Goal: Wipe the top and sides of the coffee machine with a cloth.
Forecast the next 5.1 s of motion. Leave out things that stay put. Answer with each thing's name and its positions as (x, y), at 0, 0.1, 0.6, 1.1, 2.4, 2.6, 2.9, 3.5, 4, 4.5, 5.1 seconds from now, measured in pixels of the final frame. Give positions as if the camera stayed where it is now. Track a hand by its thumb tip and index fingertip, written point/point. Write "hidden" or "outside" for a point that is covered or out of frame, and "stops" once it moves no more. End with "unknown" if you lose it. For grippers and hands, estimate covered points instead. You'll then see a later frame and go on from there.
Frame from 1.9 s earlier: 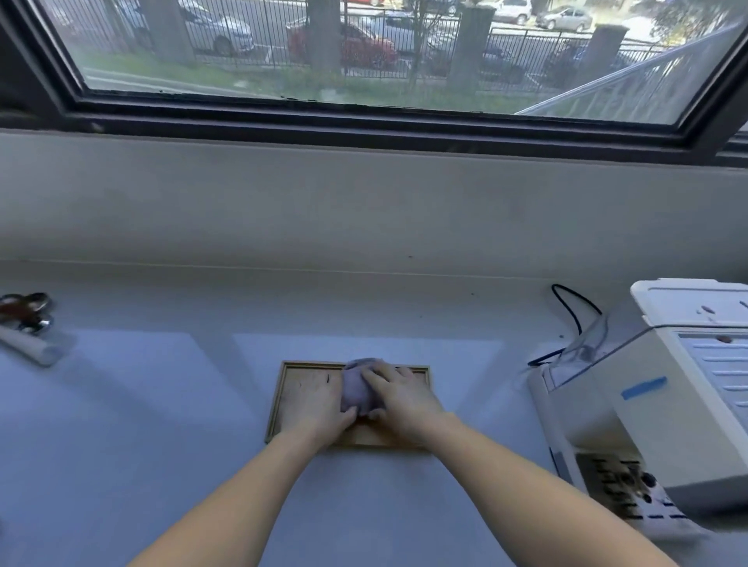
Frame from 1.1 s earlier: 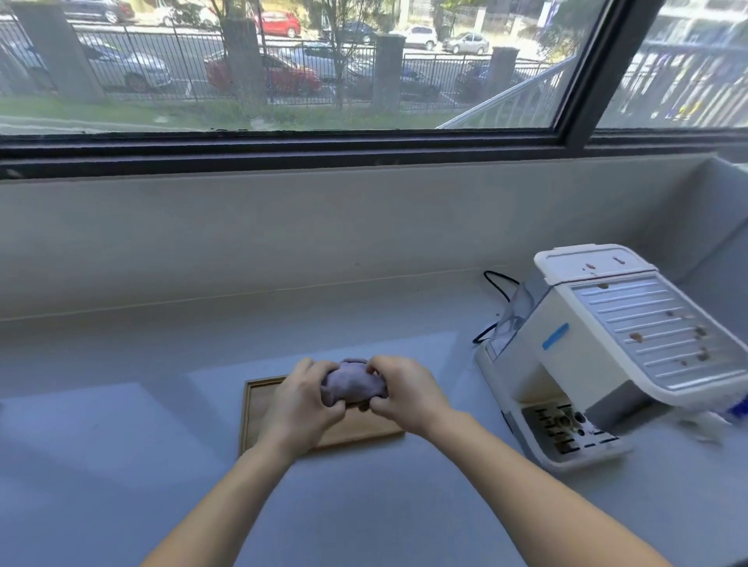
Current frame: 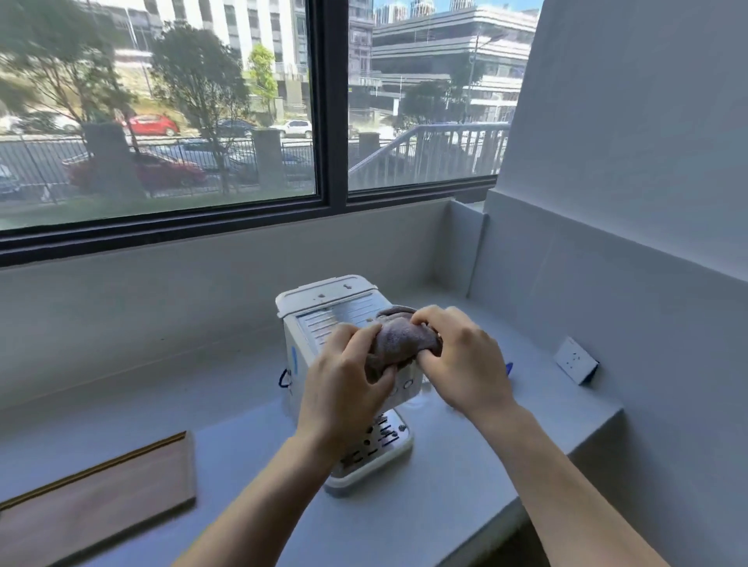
gray-purple cloth: (401, 339) (413, 335) (397, 338) (404, 331) (376, 327) (357, 333) (372, 327) (378, 323) (374, 317) (355, 290) (356, 304)
left hand: (391, 368)/(382, 325) (403, 364)/(393, 325) (358, 359)/(333, 338) (347, 361)/(331, 344) (358, 374)/(350, 370) (357, 373)/(347, 369) (355, 374)/(349, 369) (341, 361)/(342, 369) (378, 347)/(333, 320) (375, 348)/(331, 319) (378, 344)/(331, 312)
right hand: (424, 351)/(413, 325) (435, 345)/(423, 321) (375, 356)/(402, 308) (397, 335)/(408, 306) (367, 334)/(362, 312) (346, 354)/(324, 333) (369, 340)/(347, 330) (372, 338)/(350, 323) (375, 340)/(351, 324) (351, 295)/(344, 290) (354, 310)/(337, 302)

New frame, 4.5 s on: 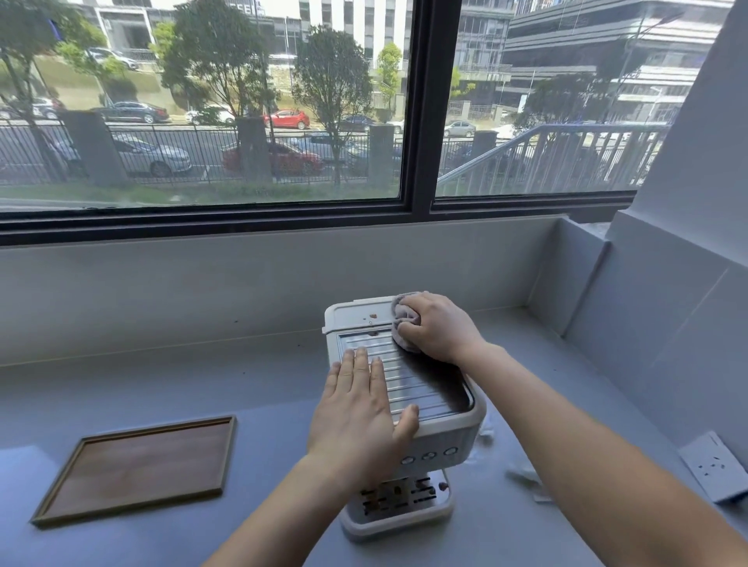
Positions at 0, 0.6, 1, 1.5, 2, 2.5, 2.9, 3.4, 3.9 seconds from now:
gray-purple cloth: (407, 319) (403, 339) (376, 326) (387, 332) (398, 327) (406, 321) (407, 332) (386, 340) (404, 314)
left hand: (411, 400)/(373, 348) (417, 396)/(374, 340) (419, 395)/(376, 339) (418, 398)/(374, 341) (416, 397)/(373, 348) (413, 394)/(378, 356) (411, 394)/(377, 357) (411, 392)/(367, 326) (405, 329)/(416, 318)
right hand: (404, 323)/(399, 315) (401, 343)/(386, 328) (365, 325)/(352, 324) (387, 342)/(364, 335) (396, 324)/(379, 317) (399, 313)/(387, 310) (403, 328)/(393, 320) (383, 365)/(379, 302) (443, 352)/(437, 325)

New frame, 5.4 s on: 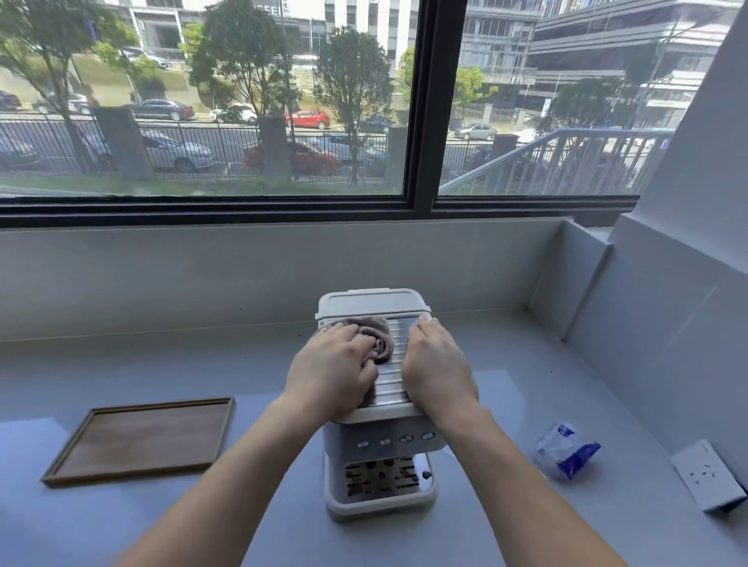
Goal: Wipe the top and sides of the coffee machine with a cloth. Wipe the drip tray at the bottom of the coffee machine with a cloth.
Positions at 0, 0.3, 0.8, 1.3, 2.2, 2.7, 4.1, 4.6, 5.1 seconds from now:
gray-purple cloth: (367, 341) (366, 358) (375, 371) (391, 373) (432, 367) (454, 399) (428, 494) (414, 483) (409, 468)
left hand: (369, 352)/(370, 347) (360, 376)/(366, 370) (401, 392)/(400, 387) (363, 325)/(373, 310) (387, 354)/(380, 326) (373, 353)/(374, 356) (355, 518)/(324, 472) stops
right hand: (420, 345)/(417, 316) (395, 342)/(399, 335) (414, 331)/(406, 335) (369, 410)/(380, 350) (437, 388)/(424, 366) (446, 402)/(454, 376) (427, 510)/(424, 488) (421, 507)/(418, 503) (411, 478)/(409, 474)

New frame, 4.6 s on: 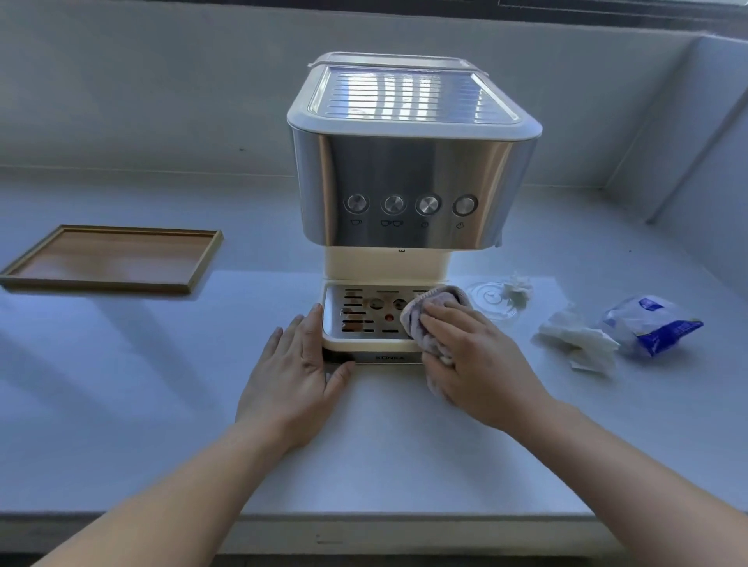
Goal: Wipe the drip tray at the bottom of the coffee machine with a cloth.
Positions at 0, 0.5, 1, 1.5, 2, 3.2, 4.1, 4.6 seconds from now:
gray-purple cloth: (430, 321) (426, 306) (416, 302) (375, 310) (388, 303) (403, 302) (373, 295) (334, 299)
right hand: (436, 349)/(433, 346) (427, 317)/(425, 316) (412, 322)/(414, 318) (366, 319)/(372, 319) (393, 318)/(385, 324) (404, 320)/(392, 295) (385, 287)/(368, 300) (318, 278)/(314, 286)

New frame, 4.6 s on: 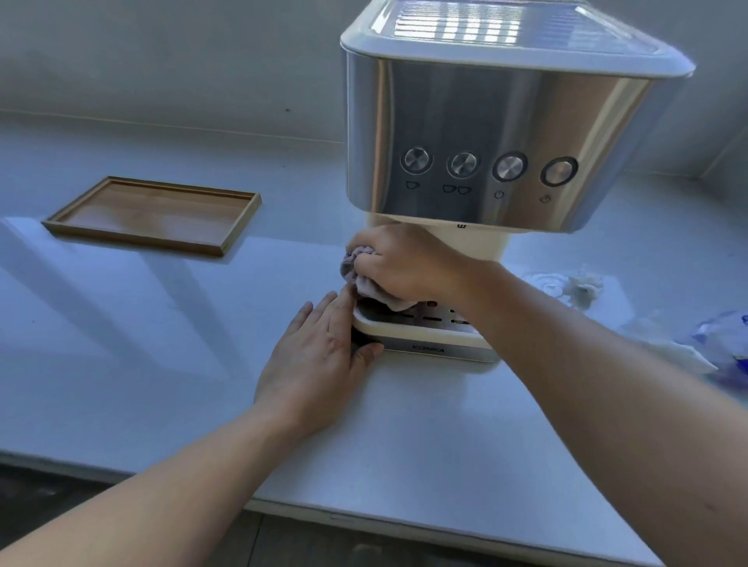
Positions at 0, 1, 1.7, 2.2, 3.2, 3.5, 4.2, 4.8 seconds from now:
gray-purple cloth: (372, 278) (396, 311) (464, 293) (393, 287) (386, 320) (345, 338) (265, 332) (270, 335)
left hand: (374, 335)/(353, 275) (375, 336)/(349, 275) (370, 336)/(345, 279) (364, 349)/(343, 276) (351, 340)/(368, 317) (293, 364)/(319, 334) (176, 355)/(203, 316) (185, 361)/(211, 323)
right hand: (357, 252)/(351, 261) (395, 331)/(376, 318) (467, 311)/(447, 294) (371, 317)/(379, 276) (403, 341)/(390, 313) (356, 360)/(339, 331) (236, 342)/(226, 312) (245, 349)/(228, 315)

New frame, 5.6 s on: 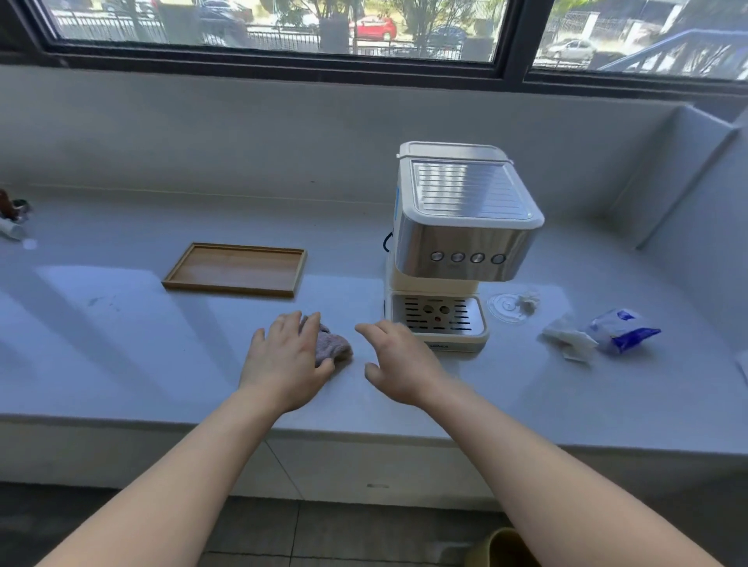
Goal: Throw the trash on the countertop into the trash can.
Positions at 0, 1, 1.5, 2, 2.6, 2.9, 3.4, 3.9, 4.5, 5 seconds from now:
gray-purple cloth: (327, 345) (309, 348) (309, 348) (309, 348) (309, 348) (309, 348) (309, 348) hidden hidden hidden
large crumpled white tissue: (570, 339) (570, 339) (570, 339) (584, 349) (603, 364) (645, 438) outside outside outside outside
blue and white plastic wrapper: (623, 331) (623, 331) (623, 331) (617, 330) (649, 349) (697, 420) (707, 557) outside outside outside
left hand: (331, 350)/(316, 312) (587, 393)/(568, 333) (622, 365)/(610, 335) (584, 349)/(584, 334) (600, 352)/(597, 350) (643, 424)/(638, 415) (641, 557)/(638, 548) outside outside outside
right hand: (372, 359)/(360, 321) (635, 408)/(621, 363) (676, 375)/(673, 358) (647, 354)/(625, 318) (681, 363)/(668, 357) (735, 438)/(720, 428) outside/(722, 559) outside outside outside

